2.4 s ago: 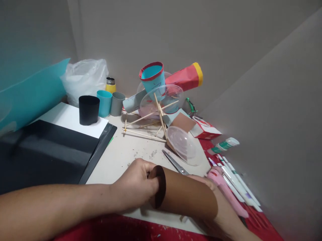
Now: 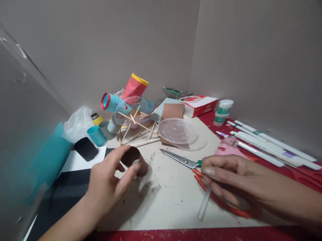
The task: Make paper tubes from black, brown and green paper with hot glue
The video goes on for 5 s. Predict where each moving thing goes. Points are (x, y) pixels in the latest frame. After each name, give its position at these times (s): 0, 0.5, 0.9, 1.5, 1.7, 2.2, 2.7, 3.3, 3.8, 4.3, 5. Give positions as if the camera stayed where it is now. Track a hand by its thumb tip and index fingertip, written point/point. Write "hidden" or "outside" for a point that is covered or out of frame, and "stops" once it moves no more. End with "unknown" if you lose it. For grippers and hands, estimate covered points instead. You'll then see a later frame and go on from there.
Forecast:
brown paper tube: (135, 161) (137, 163) (144, 164) (141, 162) (139, 160) (166, 157) (201, 155) (196, 160) (193, 166) (189, 170) (198, 163)
left hand: (134, 166)/(131, 150) (135, 161)/(134, 144) (148, 163)/(148, 142) (135, 169)/(137, 158) (134, 167)/(135, 165) (150, 151)/(152, 145) (168, 160)/(169, 152) (176, 165)/(181, 161) (189, 173)/(189, 167) (194, 176)/(191, 169) unknown

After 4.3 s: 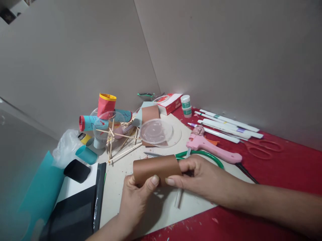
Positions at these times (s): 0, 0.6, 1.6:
brown paper tube: (156, 171) (160, 164) (154, 159)
right hand: (163, 186)/(172, 193) (165, 166)/(181, 175) (170, 159)/(191, 171)

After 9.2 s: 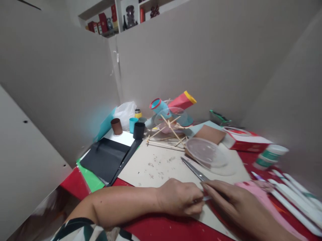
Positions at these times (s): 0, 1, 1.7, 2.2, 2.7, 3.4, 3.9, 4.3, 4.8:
pale green paper strip: (202, 127) (202, 127) (202, 127) (202, 127) (202, 127) (206, 126) (212, 121) (231, 115) (289, 101)
left hand: (202, 206)/(195, 202) (209, 211)/(203, 206) (205, 205)/(205, 209) (209, 209)/(204, 209) (210, 214)/(204, 211) (211, 211)/(199, 210) (208, 209)/(201, 209) (207, 211)/(199, 210) (216, 218)/(202, 215)

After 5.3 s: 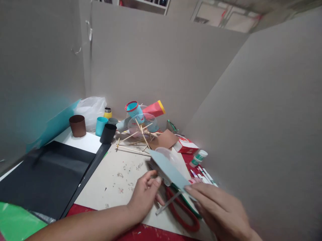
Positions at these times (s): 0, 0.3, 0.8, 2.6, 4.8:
pale green paper strip: (170, 170) (161, 188) (161, 177) (184, 205) (175, 198)
gray paper tube: (113, 122) (113, 122) (113, 122) (113, 122) (132, 149)
left hand: (162, 177)/(162, 175) (159, 172)/(157, 178) (161, 184)/(158, 180) (136, 147)/(141, 137) (123, 144)/(123, 143)
right hand: (198, 199)/(186, 192) (175, 218)/(165, 213) (186, 202)/(179, 201) (188, 182)/(179, 184) (180, 179)/(174, 184)

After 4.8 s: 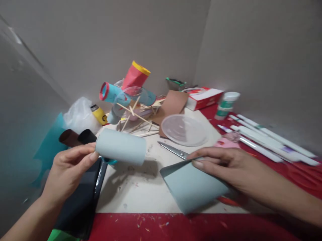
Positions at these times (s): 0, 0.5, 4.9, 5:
pale green paper strip: (194, 185) (200, 191) (193, 185) (193, 184)
gray paper tube: (121, 147) (147, 173) (100, 123) (100, 123)
turquoise paper tube: (111, 161) (111, 161) (86, 117) (90, 117)
left hand: (98, 153)/(99, 150) (122, 172)/(127, 177) (77, 113)/(80, 107) (85, 118)/(88, 114)
right hand: (190, 161)/(188, 165) (194, 169)/(188, 169) stops

